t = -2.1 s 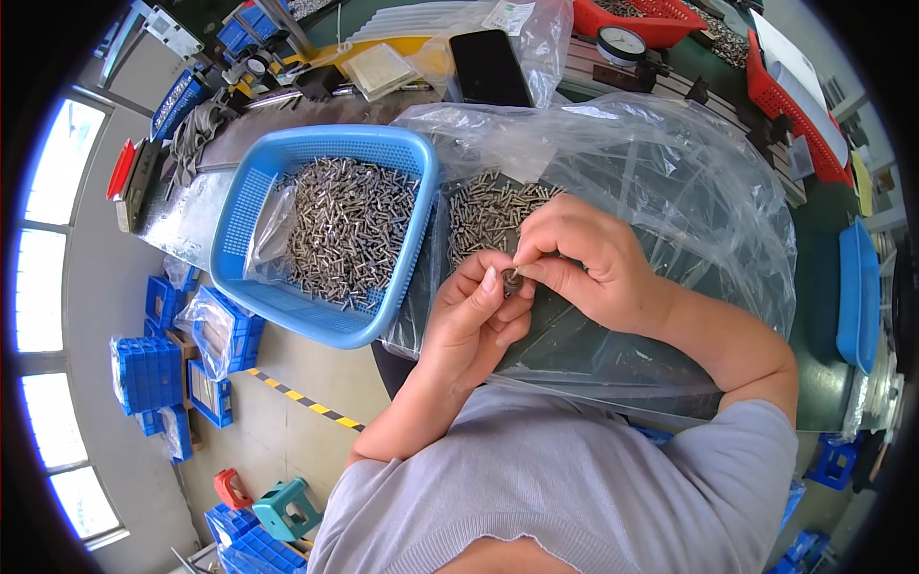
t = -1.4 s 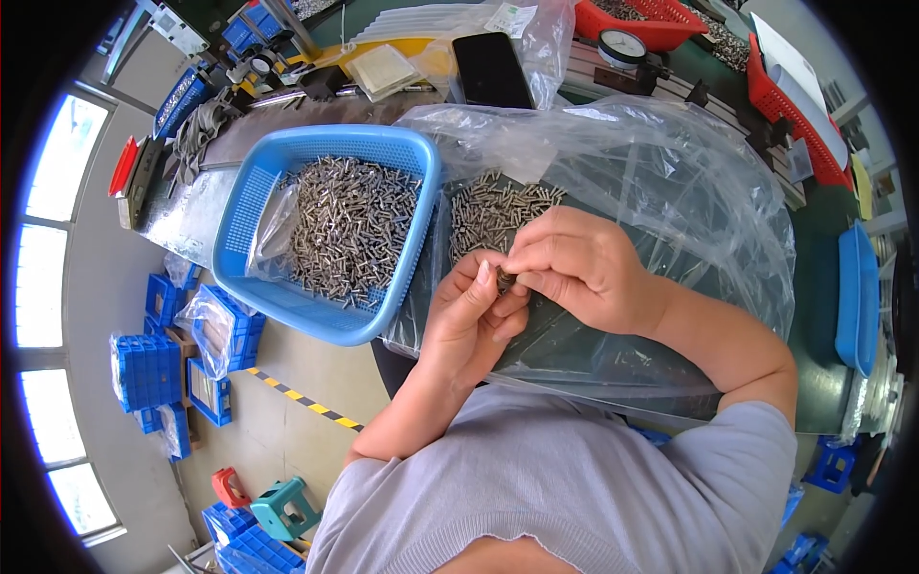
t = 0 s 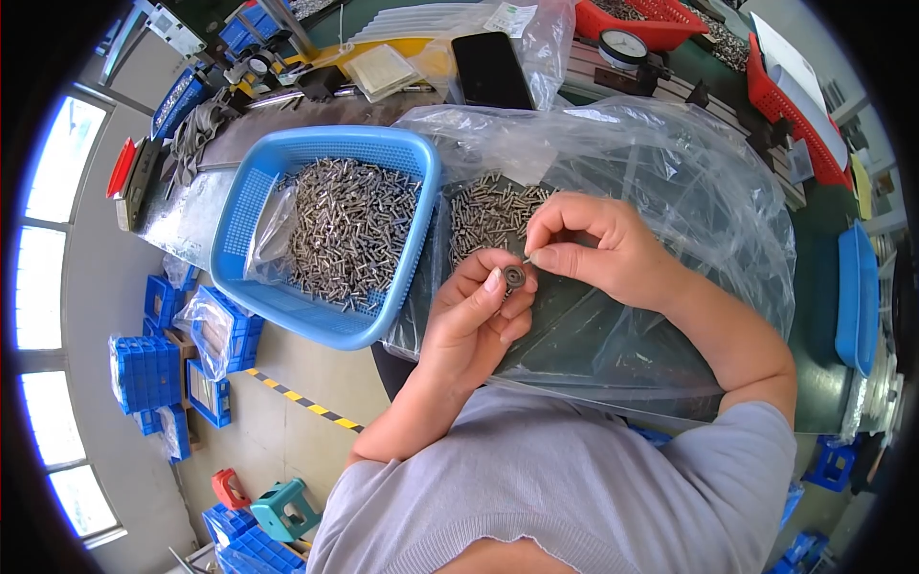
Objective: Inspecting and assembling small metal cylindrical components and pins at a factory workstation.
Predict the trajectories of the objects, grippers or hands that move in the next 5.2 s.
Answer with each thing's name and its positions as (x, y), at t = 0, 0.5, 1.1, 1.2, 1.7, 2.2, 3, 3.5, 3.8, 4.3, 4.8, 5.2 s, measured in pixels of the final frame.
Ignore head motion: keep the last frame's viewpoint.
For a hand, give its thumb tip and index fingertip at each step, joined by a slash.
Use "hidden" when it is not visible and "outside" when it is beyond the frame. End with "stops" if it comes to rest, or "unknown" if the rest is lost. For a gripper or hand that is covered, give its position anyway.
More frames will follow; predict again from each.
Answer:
small metal pin: hidden hidden (547, 257) (547, 257) (547, 257) (523, 280) (515, 283) hidden hidden hidden hidden hidden
small metal pin: hidden hidden hidden hidden hidden hidden hidden hidden (531, 253) (527, 253) (515, 271) (510, 285)
left hand: (492, 273)/(511, 260) (500, 279)/(517, 272) (487, 265)/(513, 264) (487, 264)/(512, 262) (486, 265)/(512, 259) (495, 271)/(514, 268) (490, 267)/(517, 266) (481, 265)/(507, 260) (482, 268)/(511, 256) (489, 268)/(512, 259) (500, 268)/(516, 263) (496, 282)/(511, 280)
right hand: (541, 262)/(541, 251) (531, 283)/(533, 271) (553, 244)/(554, 232) (566, 235)/(564, 222) (552, 248)/(552, 237) (533, 275)/(527, 270) (537, 280)/(533, 266) (543, 249)/(540, 237) (545, 260)/(545, 244) (541, 256)/(543, 243) (531, 272)/(534, 264) (524, 288)/(513, 270)

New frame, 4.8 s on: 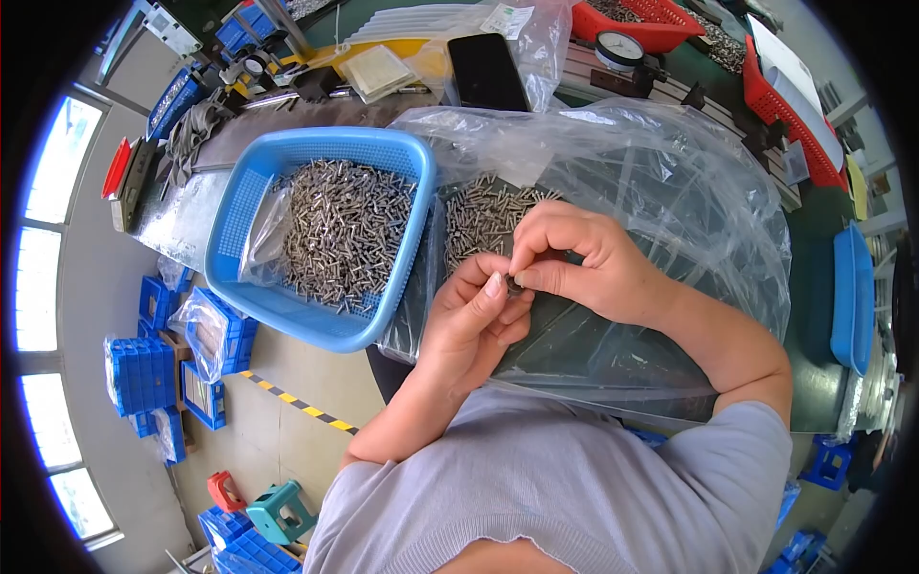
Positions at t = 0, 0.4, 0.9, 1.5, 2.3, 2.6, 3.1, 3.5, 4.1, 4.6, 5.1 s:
small metal pin: hidden hidden hidden (532, 243) (517, 282) (518, 284) (517, 284) hidden hidden hidden hidden
small metal pin: hidden hidden hidden hidden hidden hidden hidden (544, 237) (522, 275) (517, 286) (508, 282)
left hand: (495, 274)/(511, 269) (491, 288)/(505, 286) (483, 284)/(501, 279) (475, 273)/(504, 262) (495, 280)/(512, 271) (494, 279)/(512, 275) (497, 277)/(519, 276) (487, 271)/(512, 263) (493, 277)/(510, 269) stops
right hand: (526, 278)/(529, 270) (519, 294)/(508, 276) (519, 294)/(520, 275) (551, 247)/(548, 232) (526, 276)/(538, 271) (526, 287)/(538, 275) (523, 298)/(533, 277) (559, 231)/(558, 222) (538, 272)/(542, 266) (530, 293)/(533, 277) (521, 289)/(524, 272)

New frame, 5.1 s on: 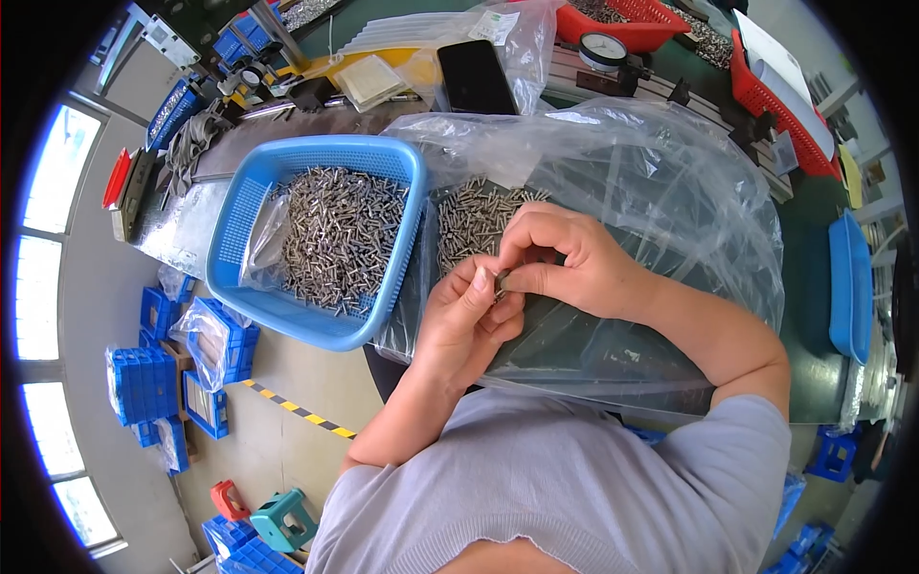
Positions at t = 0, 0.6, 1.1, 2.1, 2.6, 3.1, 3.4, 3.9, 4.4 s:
small metal pin: hidden hidden (528, 245) (511, 271) (506, 275) (507, 272) (503, 272) (507, 272) (501, 262)
left hand: (488, 272)/(504, 272) (476, 266)/(503, 252) (476, 267)/(503, 253) (489, 271)/(505, 263) (493, 274)/(507, 268) (492, 272)/(507, 265) (487, 273)/(503, 265) stops
right hand: (512, 283)/(514, 266) (553, 222)/(551, 210) (540, 251)/(538, 231) (518, 269)/(528, 262) (517, 285)/(516, 265) (512, 268)/(516, 262) (512, 268)/(515, 260) (518, 268)/(513, 258) (512, 261)/(520, 258)

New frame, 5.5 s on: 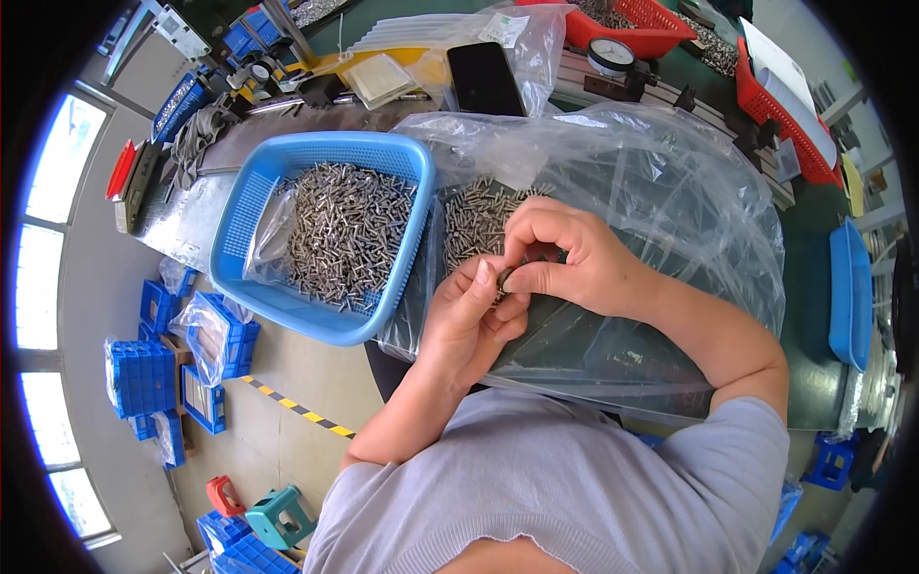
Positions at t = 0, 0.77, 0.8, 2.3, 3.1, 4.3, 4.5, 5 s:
small metal pin: hidden hidden hidden hidden hidden (510, 248) (506, 270) hidden
left hand: (487, 265)/(510, 266) (468, 268)/(494, 249) (469, 268)/(495, 249) (488, 271)/(504, 265) (482, 264)/(508, 262) (469, 263)/(497, 253) (475, 261)/(499, 254) (484, 264)/(505, 264)
right hand: (515, 283)/(518, 263) (529, 249)/(523, 233) (529, 250)/(525, 234) (517, 268)/(520, 270) (520, 274)/(519, 258) (525, 251)/(527, 244) (518, 266)/(519, 263) (515, 284)/(514, 268)

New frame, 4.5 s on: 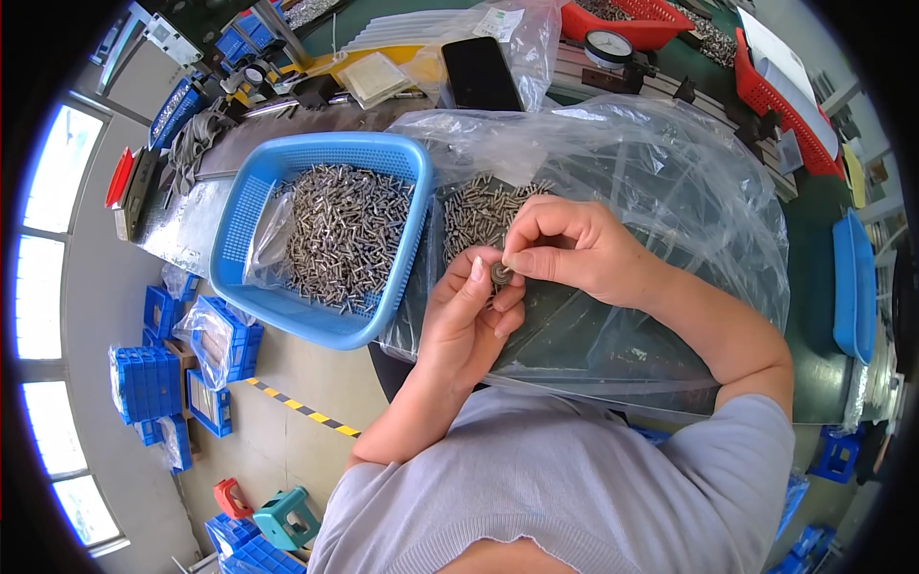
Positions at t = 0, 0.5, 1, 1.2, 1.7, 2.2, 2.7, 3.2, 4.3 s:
small round metal ring gauge: (500, 271) (503, 283) (488, 270) (491, 278) (497, 285) (515, 281) stops
left hand: (474, 260)/(499, 252) (483, 263)/(504, 262) (464, 263)/(491, 260) (463, 271)/(491, 263) (472, 279)/(501, 274) (494, 273)/(511, 268) stops
right hand: (518, 265)/(518, 261) (515, 283)/(513, 266) (538, 235)/(529, 222) (533, 253)/(519, 237) (537, 259)/(533, 245) (535, 263)/(540, 260) (528, 274)/(533, 269) (526, 281)/(528, 266) (529, 256)/(523, 237)

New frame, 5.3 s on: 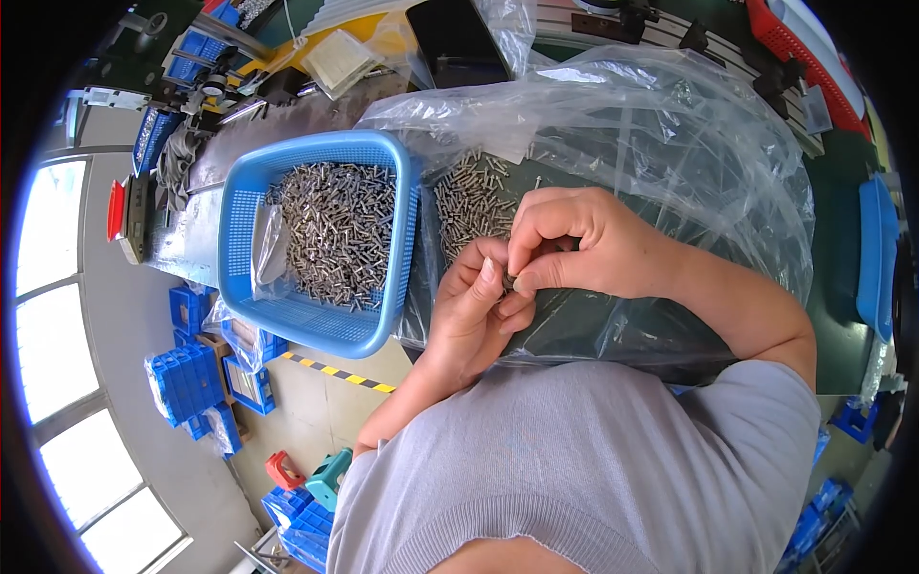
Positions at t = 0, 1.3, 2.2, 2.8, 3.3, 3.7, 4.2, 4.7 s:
small metal pin: hidden hidden hidden hidden hidden hidden (533, 211) (507, 262)
right hand: (527, 282)/(525, 269) (565, 206)/(554, 192) (523, 279)/(520, 260) (534, 237)/(525, 224) (552, 197)/(544, 183) (552, 199)/(548, 195) (549, 210)/(550, 196) (524, 259)/(527, 248)

